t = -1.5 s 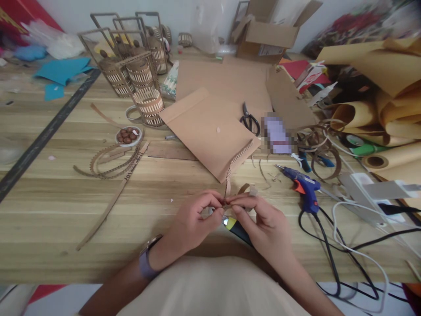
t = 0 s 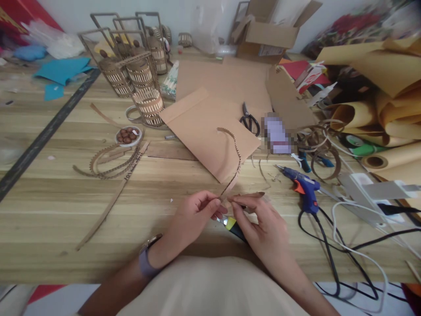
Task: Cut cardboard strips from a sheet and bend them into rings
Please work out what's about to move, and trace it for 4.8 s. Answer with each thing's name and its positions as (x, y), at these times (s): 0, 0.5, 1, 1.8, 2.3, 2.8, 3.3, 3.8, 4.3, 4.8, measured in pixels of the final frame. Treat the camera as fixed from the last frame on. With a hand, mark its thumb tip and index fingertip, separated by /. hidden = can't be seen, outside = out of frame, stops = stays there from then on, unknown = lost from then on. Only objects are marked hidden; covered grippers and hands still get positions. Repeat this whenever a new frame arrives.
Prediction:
corrugated cardboard strip: (236, 176) (237, 175) (217, 178) (218, 179) (239, 182) (229, 180) (228, 180) (227, 175) (232, 181) (233, 183)
thin curled paper liner strip: (253, 195) (245, 188) (247, 187) (245, 187) (247, 194) (248, 190) (243, 195) (246, 192) (241, 191) (240, 200)
left hand: (222, 200)/(223, 207) (221, 201)/(223, 206) (220, 204)/(224, 208) (227, 211)/(229, 212) (222, 207)/(228, 214) (223, 208)/(230, 208) (219, 207)/(227, 192) (219, 205)/(225, 188) (216, 205)/(221, 184) (214, 200)/(217, 186)
right hand: (235, 204)/(232, 204) (237, 205)/(227, 201) (229, 207)/(225, 203) (236, 204)/(232, 210) (230, 209)/(226, 215) (236, 208)/(232, 214) (229, 211)/(221, 214) (230, 211)/(226, 217) (230, 210)/(227, 219) (245, 197)/(248, 208)

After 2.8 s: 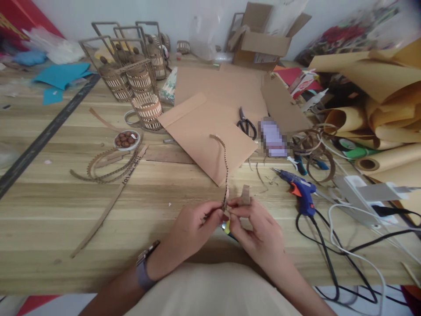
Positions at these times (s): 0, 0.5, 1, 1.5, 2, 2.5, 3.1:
corrugated cardboard strip: (227, 183) (226, 183) (224, 178) (229, 185) (230, 186) (208, 179) (214, 185)
thin curled paper liner strip: (245, 193) (240, 198) (243, 195) (238, 194) (238, 203) (244, 195) (229, 218)
left hand: (221, 212)/(228, 212) (217, 210)/(225, 195) (217, 209)/(222, 191) (214, 208)/(219, 187) (211, 204)/(215, 189) (196, 194)/(201, 178) (225, 217)/(233, 214)
right hand: (233, 212)/(229, 217) (226, 215)/(219, 218) (228, 214)/(223, 220) (228, 214)/(225, 222) (242, 200)/(245, 211) (258, 192)/(256, 200) (230, 218)/(226, 220)

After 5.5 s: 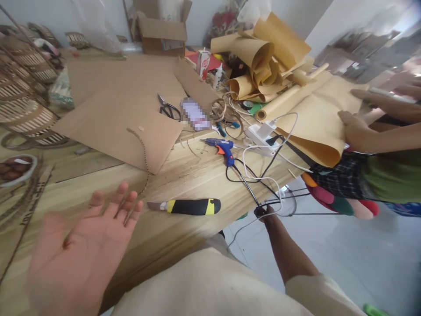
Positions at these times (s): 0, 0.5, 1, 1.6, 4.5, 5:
corrugated cardboard strip: (147, 176) (146, 169) (110, 161) (40, 185) hidden hidden
translucent brown ruler: (89, 164) (89, 164) (89, 164) (89, 164) (140, 128) (148, 162)
left hand: (57, 206)/(97, 199) (139, 192)/(137, 191) (83, 200)/(91, 203) (2, 229)/(2, 227) unknown

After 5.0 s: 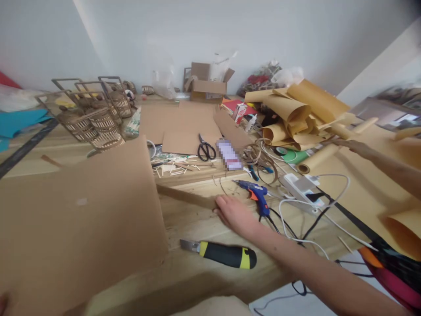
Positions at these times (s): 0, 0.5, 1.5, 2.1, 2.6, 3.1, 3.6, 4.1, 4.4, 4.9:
translucent brown ruler: (188, 197) (200, 136) (179, 214) (188, 213) (181, 218) (181, 220) (182, 222) (181, 220) (182, 220) (180, 223)
right hand: (217, 208)/(216, 205) (223, 163)/(223, 160) (205, 214)/(196, 197) (204, 169)/(197, 163) (221, 209)/(214, 200) (225, 208)/(216, 201) (226, 207)/(217, 202) (226, 209)/(219, 201) (226, 210)/(219, 204) (231, 208)/(218, 205)

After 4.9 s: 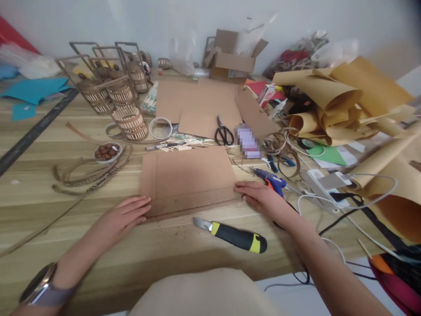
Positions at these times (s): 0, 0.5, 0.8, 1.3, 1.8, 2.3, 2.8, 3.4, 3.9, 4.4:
translucent brown ruler: (193, 203) (195, 201) (197, 200) (198, 199) (199, 198) (204, 197) (203, 197) (206, 197) (206, 197) (203, 197)
pen: (171, 145) (171, 145) (171, 145) (171, 145) (171, 145) (171, 145) (171, 145) (171, 145) (174, 143) (264, 209)
left hand: (144, 217)/(153, 208) (142, 214)/(156, 208) (139, 211)/(157, 208) (142, 212)/(158, 209) (152, 198)/(191, 197) (179, 202)/(205, 206) (176, 196)/(203, 204) (180, 201)/(204, 210) (183, 201)/(201, 209) (168, 202)/(202, 207)
right hand: (245, 195)/(232, 191) (245, 195)/(231, 191) (244, 194)/(232, 191) (245, 194)/(232, 192) (237, 193)/(235, 198) (238, 193)/(236, 194) (236, 194)/(232, 191) (201, 156)/(203, 158) (178, 146)/(182, 146) (241, 193)/(238, 193)

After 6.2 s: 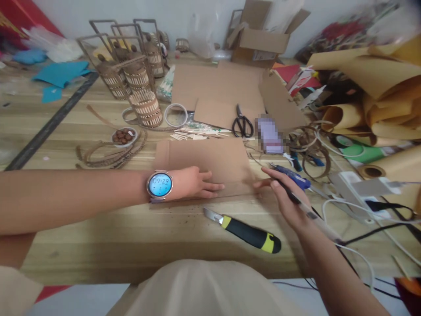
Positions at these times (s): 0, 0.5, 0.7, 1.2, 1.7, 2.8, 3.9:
black and yellow utility knife: (246, 233) (244, 231) (262, 217) (236, 159) stops
pen: (301, 205) (264, 248) (285, 241) (244, 170) (261, 210) (305, 205) (264, 201)
left hand: (186, 187)/(215, 200) (182, 188)/(214, 190) (184, 192)/(216, 201) (188, 192)/(217, 201) (182, 193)/(216, 203) (185, 196)/(216, 200) (187, 191)/(214, 200)
right hand: (269, 181)/(259, 172) (252, 239)/(248, 232) (271, 222)/(267, 220) (240, 162)/(236, 157) (233, 202)/(236, 204) (271, 195)/(274, 199) (243, 197)/(245, 200)

